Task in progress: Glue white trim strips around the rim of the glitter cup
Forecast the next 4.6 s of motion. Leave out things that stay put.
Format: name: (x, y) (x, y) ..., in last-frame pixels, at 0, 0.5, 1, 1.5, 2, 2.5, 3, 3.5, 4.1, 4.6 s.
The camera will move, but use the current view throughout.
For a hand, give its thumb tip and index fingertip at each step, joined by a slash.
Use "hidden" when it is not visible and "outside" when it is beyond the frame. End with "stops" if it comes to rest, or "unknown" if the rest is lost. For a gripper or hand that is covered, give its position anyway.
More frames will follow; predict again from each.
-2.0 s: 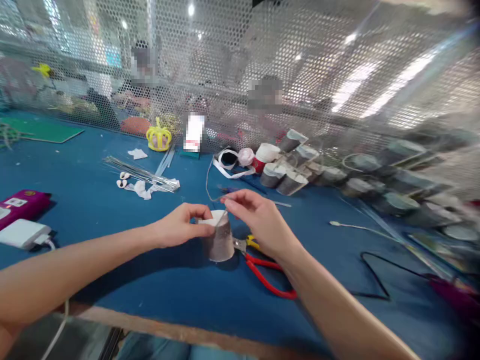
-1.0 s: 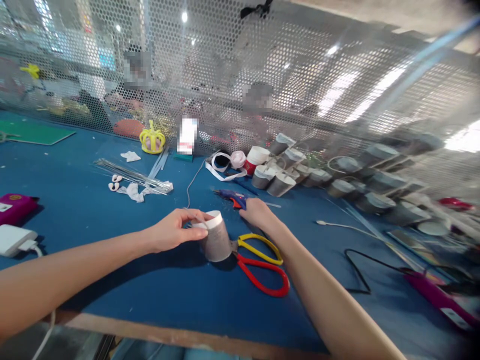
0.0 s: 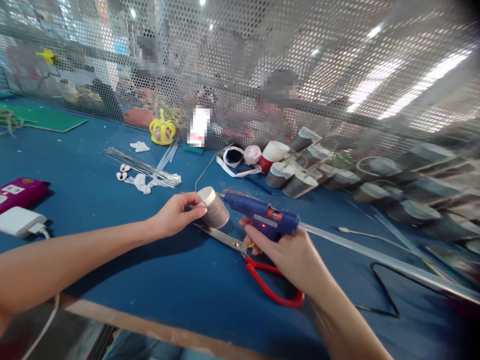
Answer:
blue hot glue gun: (264, 215) (255, 222) (254, 223) (255, 223) (261, 217) (259, 220) (261, 218) (260, 219) (259, 220) (259, 208)
right hand: (246, 225)/(243, 227) (247, 226)/(241, 230) (245, 229)/(246, 233) (249, 226)/(246, 232) (252, 224)/(250, 233) (254, 224)/(252, 235) (254, 223)/(253, 234) (253, 225)/(251, 232) (249, 227)/(249, 235) (247, 217)/(260, 233)

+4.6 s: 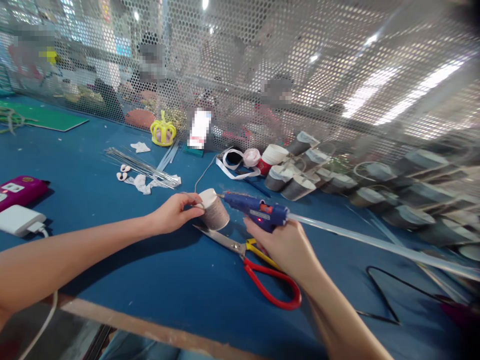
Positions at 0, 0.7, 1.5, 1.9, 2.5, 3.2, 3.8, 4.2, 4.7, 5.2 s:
blue hot glue gun: (258, 210) (259, 213) (259, 212) (259, 213) (250, 226) (257, 206) (259, 212) (281, 200) (252, 201) (252, 202)
right hand: (247, 218)/(259, 235) (252, 219)/(255, 231) (253, 222)/(250, 230) (251, 224)/(249, 231) (245, 232)/(245, 242) (246, 217)/(260, 235) (248, 221)/(256, 233) (262, 210)/(265, 212) (250, 203)/(260, 213) (203, 213)/(209, 197)

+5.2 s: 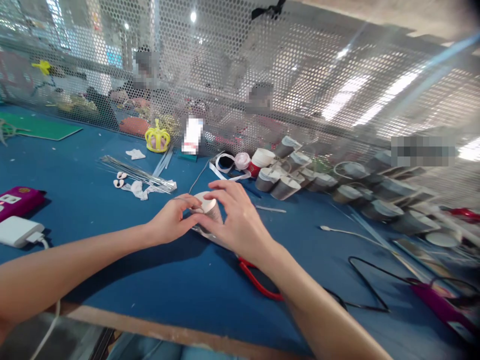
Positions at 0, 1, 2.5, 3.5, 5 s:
silver glitter cup with white rim: (209, 212) (219, 232) (216, 237) (208, 243) (219, 247)
thin silver trim cord: (193, 184) (210, 195) (211, 194) (212, 198) (188, 202)
left hand: (200, 216)/(203, 215) (211, 223)/(212, 224) (210, 232)/(211, 223) (212, 235)/(209, 231) (214, 237)/(214, 231)
right hand: (200, 215)/(205, 200) (240, 208)/(242, 213) (231, 216)/(235, 219) (222, 226)/(229, 231) (164, 185)/(167, 187)

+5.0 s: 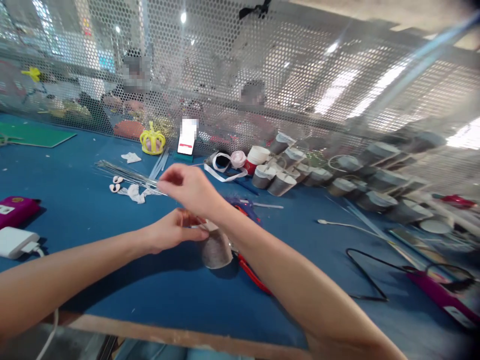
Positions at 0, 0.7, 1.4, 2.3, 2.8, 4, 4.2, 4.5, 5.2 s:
silver glitter cup with white rim: (216, 246) (216, 230) (207, 213) stops
blue hot glue gun: (241, 207) (242, 207) (259, 212) (242, 224) (243, 223) (248, 220) (250, 215) (249, 212) (242, 226)
thin silver trim cord: (183, 203) (188, 193) (192, 189) (191, 188) stops
left hand: (211, 237)/(211, 231) (209, 227)/(199, 229) (201, 213)/(195, 217) stops
right hand: (159, 187)/(161, 189) (249, 217)/(250, 219) (242, 224)/(242, 229) (235, 229)/(233, 230) (236, 227)/(233, 231) (243, 226)/(240, 234) (243, 229)/(238, 230) (244, 220)/(240, 227) (237, 229)/(234, 235)

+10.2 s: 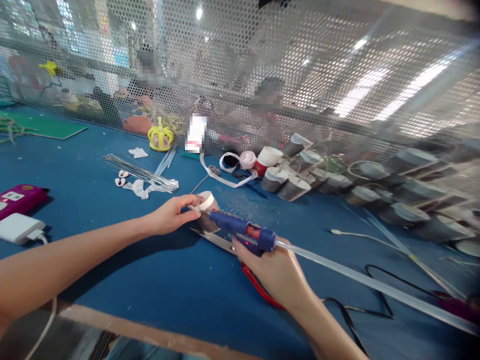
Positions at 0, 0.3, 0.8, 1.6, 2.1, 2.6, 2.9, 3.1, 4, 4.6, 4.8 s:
silver glitter cup with white rim: (209, 212) (210, 212) (210, 213) (213, 218) (214, 223) (217, 233) (218, 238) (219, 239) (220, 244) (219, 241) (215, 242)
blue hot glue gun: (245, 232) (255, 224) (253, 212) (243, 196) (236, 199) stops
left hand: (200, 213)/(195, 216) (200, 213)/(195, 214) (201, 214)/(195, 214) (201, 222)/(199, 225) (205, 230)/(215, 224) (208, 224)/(213, 225) (214, 226)/(210, 228) (216, 226)/(210, 227) (211, 229)/(206, 232) (216, 245)/(213, 233) (220, 243)/(210, 239)
right hand: (239, 237)/(234, 242) (247, 234)/(243, 239) (243, 221)/(244, 231) (240, 198)/(245, 211) (210, 213)/(216, 219) (233, 208)/(231, 215) (249, 213)/(245, 218) (247, 215)/(239, 213) (239, 216)/(239, 223) (234, 216)/(232, 222) (225, 222)/(227, 227)

